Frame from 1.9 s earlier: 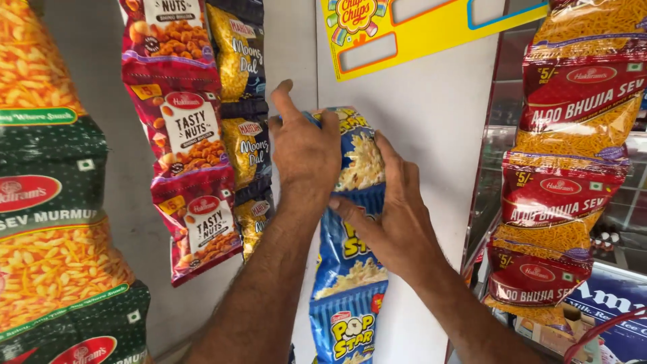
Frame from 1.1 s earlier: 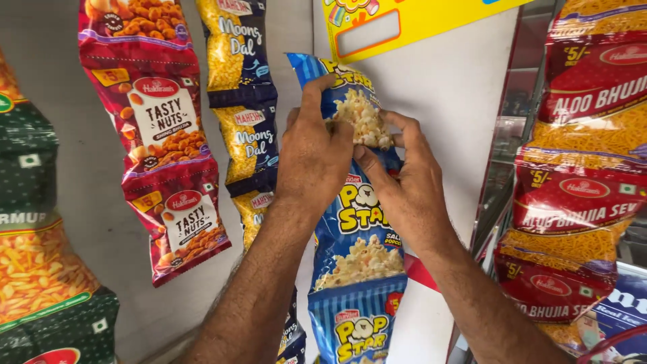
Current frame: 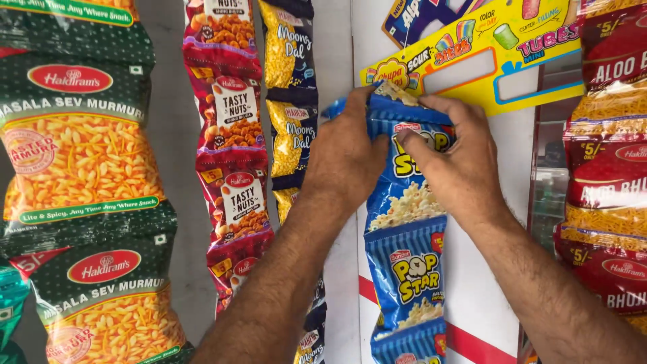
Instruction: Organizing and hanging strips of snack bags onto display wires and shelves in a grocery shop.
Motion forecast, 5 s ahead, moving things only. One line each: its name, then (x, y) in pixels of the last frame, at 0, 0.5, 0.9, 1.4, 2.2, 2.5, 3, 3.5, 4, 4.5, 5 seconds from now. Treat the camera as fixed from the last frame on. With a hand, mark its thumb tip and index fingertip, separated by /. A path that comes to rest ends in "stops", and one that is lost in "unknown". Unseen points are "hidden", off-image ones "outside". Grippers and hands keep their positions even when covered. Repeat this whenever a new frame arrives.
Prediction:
strip of blue Pop Star popcorn bags: (406, 227) (382, 179) (372, 134) (368, 125) (361, 71) (364, 69) (351, 64) (346, 49) (349, 51) (364, 57) (373, 66)
left hand: (385, 137)/(367, 84) (366, 76)/(334, 36) (355, 25)/outside outside outside outside outside outside outside outside outside
right hand: (404, 136)/(426, 102) (382, 86)/(393, 56) (354, 63)/(370, 6) (371, 1)/outside outside outside outside outside outside outside outside

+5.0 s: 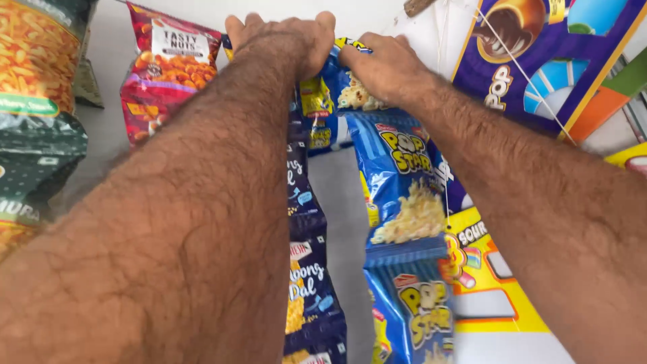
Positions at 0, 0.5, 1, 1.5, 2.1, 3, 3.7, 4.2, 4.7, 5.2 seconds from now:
strip of blue Pop Star popcorn bags: (402, 197) (398, 218) (389, 229) (422, 308) (435, 304) (435, 304) (435, 304) hidden hidden hidden
left hand: (322, 16)/(299, 41) (309, 65)/(298, 49) unknown
right hand: (348, 70)/(345, 62) (327, 113)/(356, 50) (350, 133)/(392, 79) (392, 175)/(409, 126) (432, 289)/(431, 219) unknown

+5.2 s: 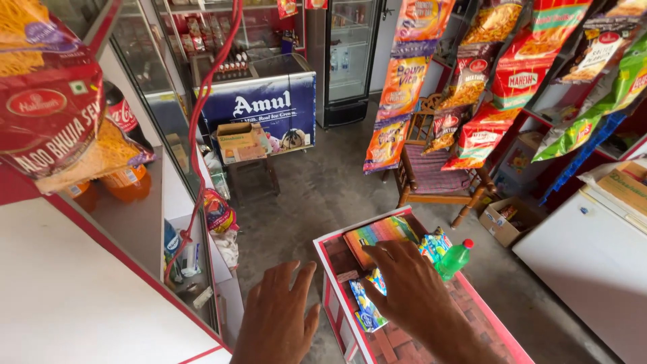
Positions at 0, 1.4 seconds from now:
left hand: (317, 309)/(310, 260) (352, 243)/(355, 232)
right hand: (365, 281)/(369, 248) (392, 244)/(392, 214)

